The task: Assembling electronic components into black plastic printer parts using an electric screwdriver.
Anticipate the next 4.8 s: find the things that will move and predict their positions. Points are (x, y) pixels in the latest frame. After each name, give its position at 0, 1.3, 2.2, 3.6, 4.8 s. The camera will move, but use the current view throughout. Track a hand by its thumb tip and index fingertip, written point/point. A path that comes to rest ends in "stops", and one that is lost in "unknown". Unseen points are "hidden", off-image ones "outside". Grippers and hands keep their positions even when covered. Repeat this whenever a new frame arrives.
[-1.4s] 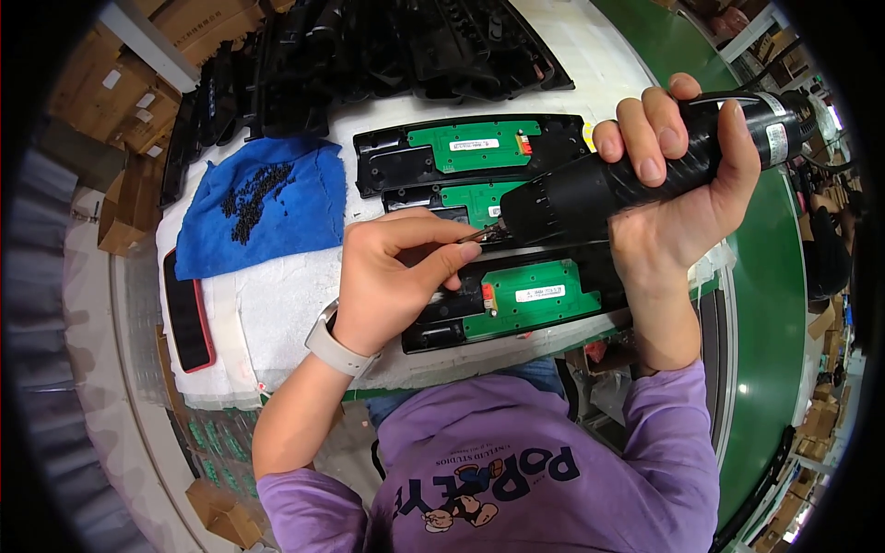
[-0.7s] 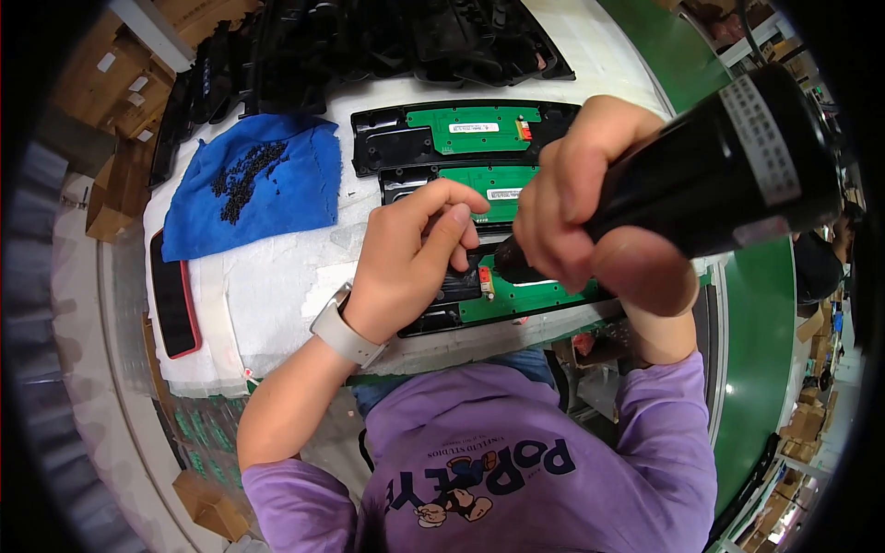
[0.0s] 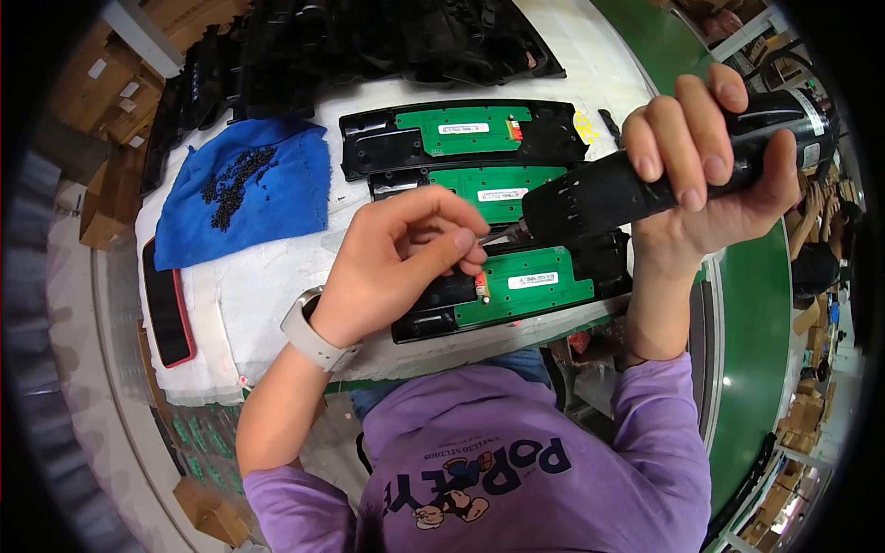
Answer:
black electric screwdriver: (664, 173) (680, 226) (646, 236) (648, 210) (680, 221)
black plastic panel with green circuit board: (512, 288) (512, 288) (508, 286) (507, 284) (505, 265)
left hand: (473, 236)/(479, 227) (478, 299)/(489, 240) (491, 335)/(466, 307) (474, 335)/(467, 311) (490, 299)/(482, 272)
right hand: (797, 163)/(736, 98) (792, 270)/(730, 163) (649, 358)/(625, 265) (794, 231)/(755, 147) (804, 229)/(759, 155)

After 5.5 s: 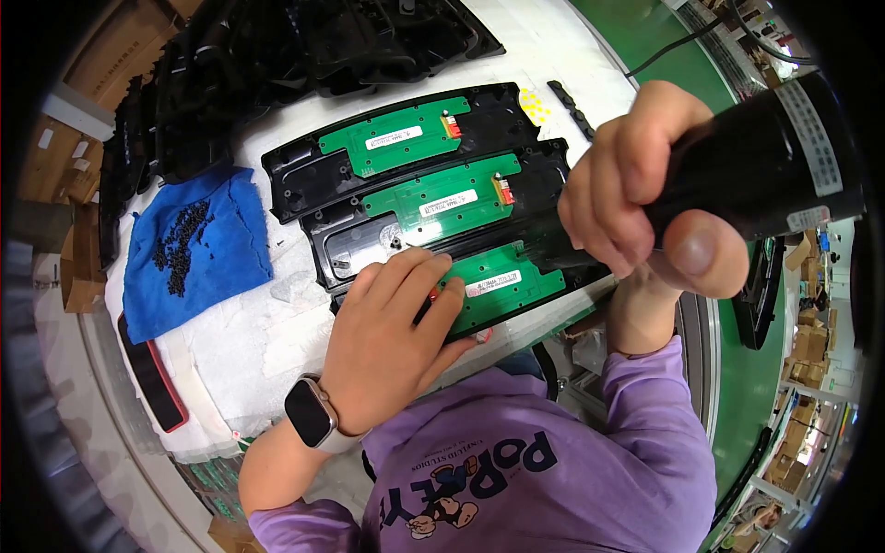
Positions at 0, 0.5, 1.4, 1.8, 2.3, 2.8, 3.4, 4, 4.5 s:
black electric screwdriver: (698, 187) (684, 229) (704, 172) (698, 210) (681, 240) (675, 248) (636, 224) (669, 313) (655, 389)
left hand: (462, 346)/(459, 288) (469, 344)/(455, 292) (167, 233)/(175, 235) (341, 239)/(361, 236) (406, 286)/(417, 279) (422, 310)/(417, 299) (418, 319)/(417, 306) (416, 300)/(418, 295) (409, 284)/(413, 278)
right hand: (697, 241)/(645, 148) (710, 294)/(660, 181) (764, 198)/(682, 114) (843, 221)/(779, 105) (839, 289)/(776, 133) (791, 222)/(606, 87) (751, 153)/(591, 83) (604, 422)/(573, 252) (543, 495)/(551, 369)

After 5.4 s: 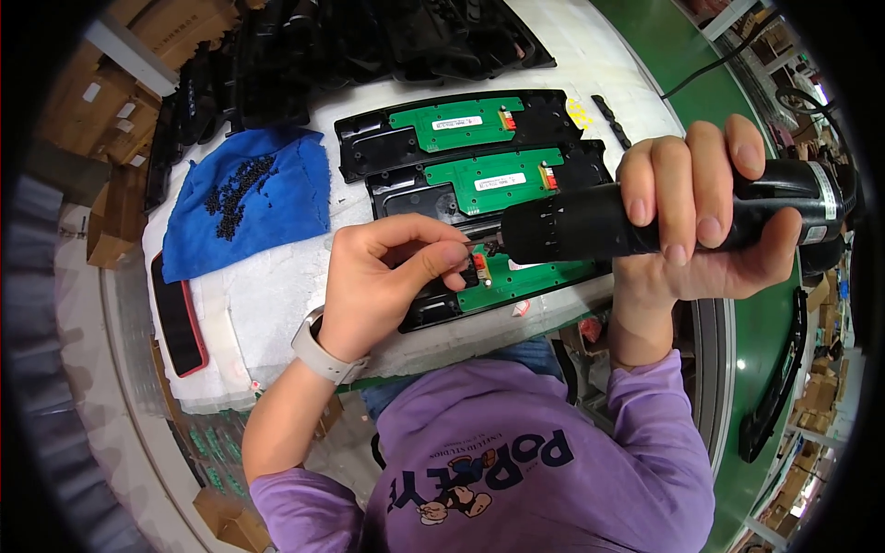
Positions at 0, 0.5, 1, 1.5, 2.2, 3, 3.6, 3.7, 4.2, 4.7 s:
black electric screwdriver: (664, 218) (687, 254) (684, 346) (675, 297) (648, 242) (734, 234) (737, 252) (743, 243) (715, 215) (692, 229)
left hand: (460, 251)/(463, 243) (462, 270)/(465, 255) (472, 263)/(486, 257) (460, 255)/(469, 241) (473, 278)/(475, 263) (221, 210)/(215, 208) (237, 190)/(227, 192) (246, 191)/(241, 194) (443, 238)/(453, 231) (450, 259)/(459, 244)
right hand: (795, 251)/(759, 169) (793, 282)/(750, 206) (662, 455)/(653, 368) (733, 380)/(698, 281) (799, 261)/(760, 179) (754, 258)/(709, 193) (651, 326)/(659, 248) (691, 326)/(682, 232) (821, 274)/(794, 173) (807, 284)/(771, 189)

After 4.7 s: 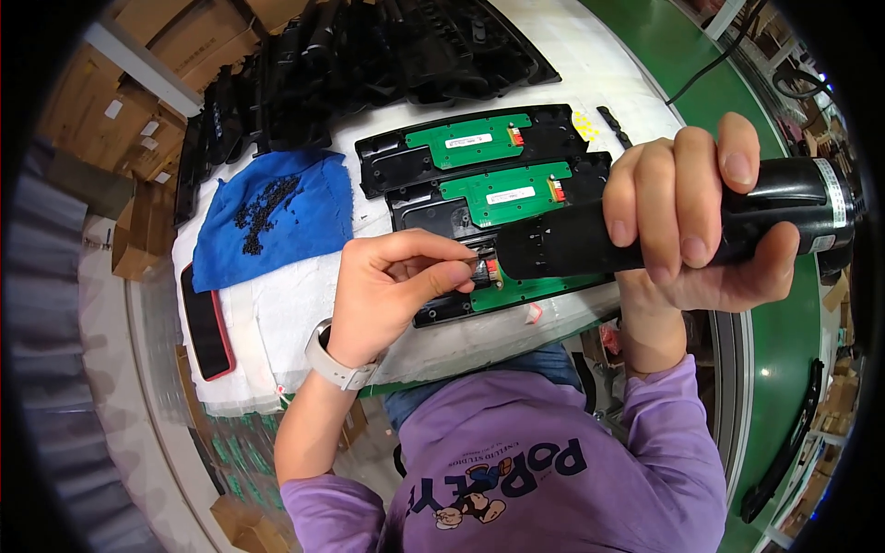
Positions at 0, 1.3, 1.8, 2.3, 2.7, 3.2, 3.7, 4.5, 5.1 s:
black electric screwdriver: (671, 224) (593, 314) (619, 213) (614, 217) (728, 273) (717, 296) (718, 312) (698, 253) (753, 254)
black plastic panel with green circuit board: (517, 281) (517, 281) (517, 281) (517, 281) (517, 281) (517, 281) (517, 281) (517, 281) (520, 262)
left hand: (462, 270)/(470, 256) (466, 264)/(474, 251) (447, 253)/(455, 236) (469, 286)/(471, 271) (282, 211)/(264, 192) (255, 225)/(242, 235) (422, 236)/(429, 230) (507, 309)/(514, 290) (492, 315)/(504, 270)
right hand: (795, 266)/(745, 175) (426, 482)/(468, 351) (786, 220)/(707, 140) (765, 204)/(682, 131) (776, 349)/(749, 251) (721, 392)/(702, 283) (683, 422)/(663, 322) (802, 261)/(762, 209) (781, 287)/(737, 222)

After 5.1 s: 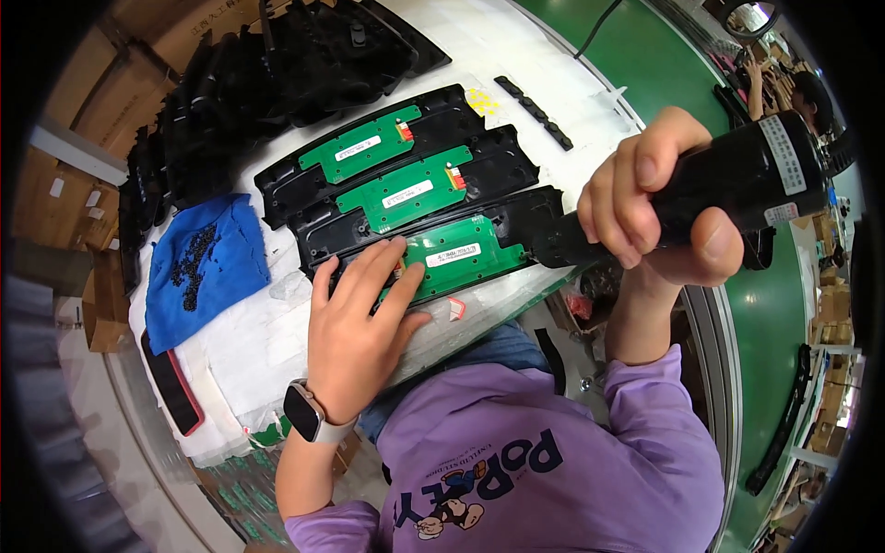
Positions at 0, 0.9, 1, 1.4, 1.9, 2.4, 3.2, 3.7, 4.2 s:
black electric screwdriver: (684, 196) (685, 236) (709, 198) (621, 102) (599, 118) stops
black plastic panel with green circuit board: (436, 260) (434, 266) (432, 263) (419, 201) (419, 197) (419, 197) (464, 259) (421, 218) hidden
black plastic panel with green circuit board: (364, 151) (364, 151) (364, 151) (364, 151) (361, 145) (429, 114) (380, 212) (337, 130) (377, 129)
left hand: (418, 320)/(416, 273) (418, 315)/(417, 275) (415, 319)/(410, 281) (374, 203)/(367, 183) (480, 318)/(486, 259) (445, 286)/(465, 248) (414, 290)/(423, 284) (374, 294)/(383, 243) (283, 214)/(314, 167)
right hand: (728, 232)/(652, 162) (668, 300)/(616, 186) (767, 261)/(683, 146) (594, 77)/(599, 59) (420, 107)/(411, 82) (484, 73)/(475, 74) (421, 252)/(427, 225) (380, 184)/(384, 143) (302, 243)/(245, 155)

